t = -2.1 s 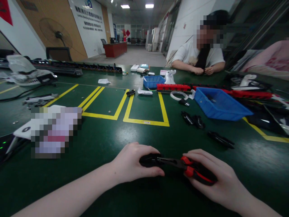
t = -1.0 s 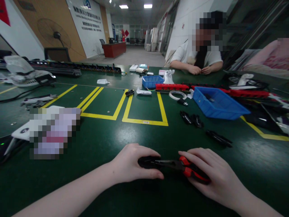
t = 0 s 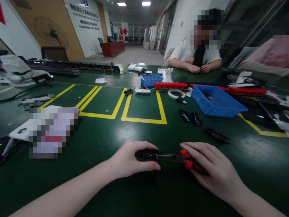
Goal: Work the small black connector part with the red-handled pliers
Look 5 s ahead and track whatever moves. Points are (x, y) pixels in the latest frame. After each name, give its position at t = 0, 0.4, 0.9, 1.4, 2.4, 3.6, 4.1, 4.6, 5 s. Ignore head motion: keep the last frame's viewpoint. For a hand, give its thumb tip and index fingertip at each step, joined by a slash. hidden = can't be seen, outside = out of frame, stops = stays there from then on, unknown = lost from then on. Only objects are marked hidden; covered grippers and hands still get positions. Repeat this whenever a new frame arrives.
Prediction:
red-handled needle-nose pliers: (184, 160) (184, 164) (184, 164) (183, 167) (184, 168) (183, 165) (183, 165) (183, 165) (184, 163)
small black connector part: (146, 156) (147, 160) (148, 164) (148, 165) (149, 168) (149, 164) (149, 164) (149, 165) (149, 161)
left hand: (160, 168)/(161, 152) (161, 174)/(162, 156) (163, 179)/(162, 161) (163, 184)/(161, 163) (162, 189)/(163, 161) (161, 178)/(160, 156) (162, 179)/(160, 157) (162, 178)/(161, 158) (161, 173)/(163, 153)
right hand: (193, 159)/(182, 144) (194, 162)/(180, 148) (192, 162)/(179, 148) (186, 168)/(180, 155) (185, 170)/(180, 156) (186, 168)/(180, 155) (186, 169)/(180, 156) (186, 167)/(180, 154) (187, 164)/(181, 150)

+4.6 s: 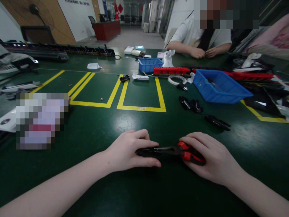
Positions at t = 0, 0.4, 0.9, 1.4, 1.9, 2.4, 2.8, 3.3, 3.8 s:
red-handled needle-nose pliers: (182, 152) (183, 150) (183, 150) (184, 149) (183, 150) (183, 152) (183, 151) (181, 143) (187, 146)
left hand: (161, 165)/(160, 146) (160, 161)/(162, 141) (159, 161)/(162, 148) (158, 160)/(159, 148) (155, 159)/(160, 149) (158, 167)/(157, 151) (158, 165)/(157, 152) (151, 155)/(157, 151) (153, 154)/(155, 154)
right hand: (186, 153)/(180, 141) (186, 151)/(182, 137) (186, 150)/(181, 137) (186, 150)/(181, 137) (187, 151)/(181, 139) (188, 151)/(181, 139) (187, 152)/(180, 139) (185, 148)/(183, 134) (187, 150)/(193, 139)

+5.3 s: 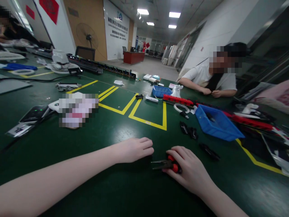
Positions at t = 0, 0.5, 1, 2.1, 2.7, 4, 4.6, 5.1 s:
red-handled needle-nose pliers: (171, 165) (172, 166) (175, 169) (177, 163) (177, 166) (178, 168) (180, 171) (182, 171)
small black connector part: hidden hidden (152, 151) (152, 152) (151, 152) (147, 157) (147, 165) (147, 166)
left hand: (147, 153)/(149, 153) (151, 155)/(147, 153) (149, 152)/(150, 151) (149, 160)/(153, 157) (149, 160)/(154, 156) (149, 167)/(155, 152) (149, 171)/(158, 156) (149, 175)/(161, 158)
right hand: (166, 166)/(167, 153) (174, 171)/(170, 149) (183, 173)/(180, 156) (185, 168)/(183, 150) (185, 171)/(182, 151) (185, 170)/(182, 157) (185, 171)/(182, 159) (186, 171)/(183, 160)

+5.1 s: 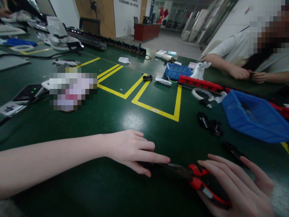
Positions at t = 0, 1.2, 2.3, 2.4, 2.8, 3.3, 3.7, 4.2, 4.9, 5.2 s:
red-handled needle-nose pliers: (194, 177) (191, 171) stops
small black connector part: (147, 165) (149, 158) (150, 158) stops
left hand: (149, 176)/(168, 158) (150, 172)/(157, 155) (150, 172)/(161, 152) (150, 172)/(162, 151) (151, 172)/(162, 151) (152, 169)/(161, 151) (152, 172)/(162, 151) stops
right hand: (200, 178)/(199, 163) (201, 173)/(198, 158) (202, 172)/(200, 157) (202, 173)/(199, 157) (204, 174)/(200, 160) (202, 175)/(198, 160) (203, 174)/(199, 160) (202, 174)/(198, 160) stops

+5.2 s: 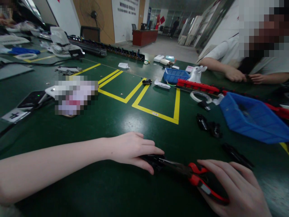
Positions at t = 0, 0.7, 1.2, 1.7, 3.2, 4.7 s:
left hand: (153, 175)/(163, 154) (150, 169)/(162, 154) (152, 172)/(162, 154) (156, 178)/(161, 154) (154, 177)/(161, 155) (154, 173)/(163, 156)
right hand: (203, 177)/(198, 162) (201, 177)/(197, 162) (202, 177)/(197, 161) (199, 178)/(197, 161) (202, 177)/(198, 161) (202, 172)/(201, 157)

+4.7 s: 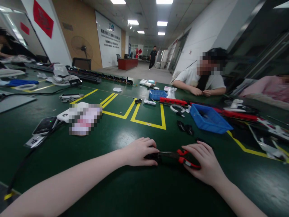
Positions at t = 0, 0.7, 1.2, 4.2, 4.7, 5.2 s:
small black connector part: (154, 157) (154, 156) (157, 155) (155, 151) stops
left hand: (156, 165)/(160, 153) (151, 157)/(161, 158) (156, 158)/(160, 159) (153, 154)/(155, 153) stops

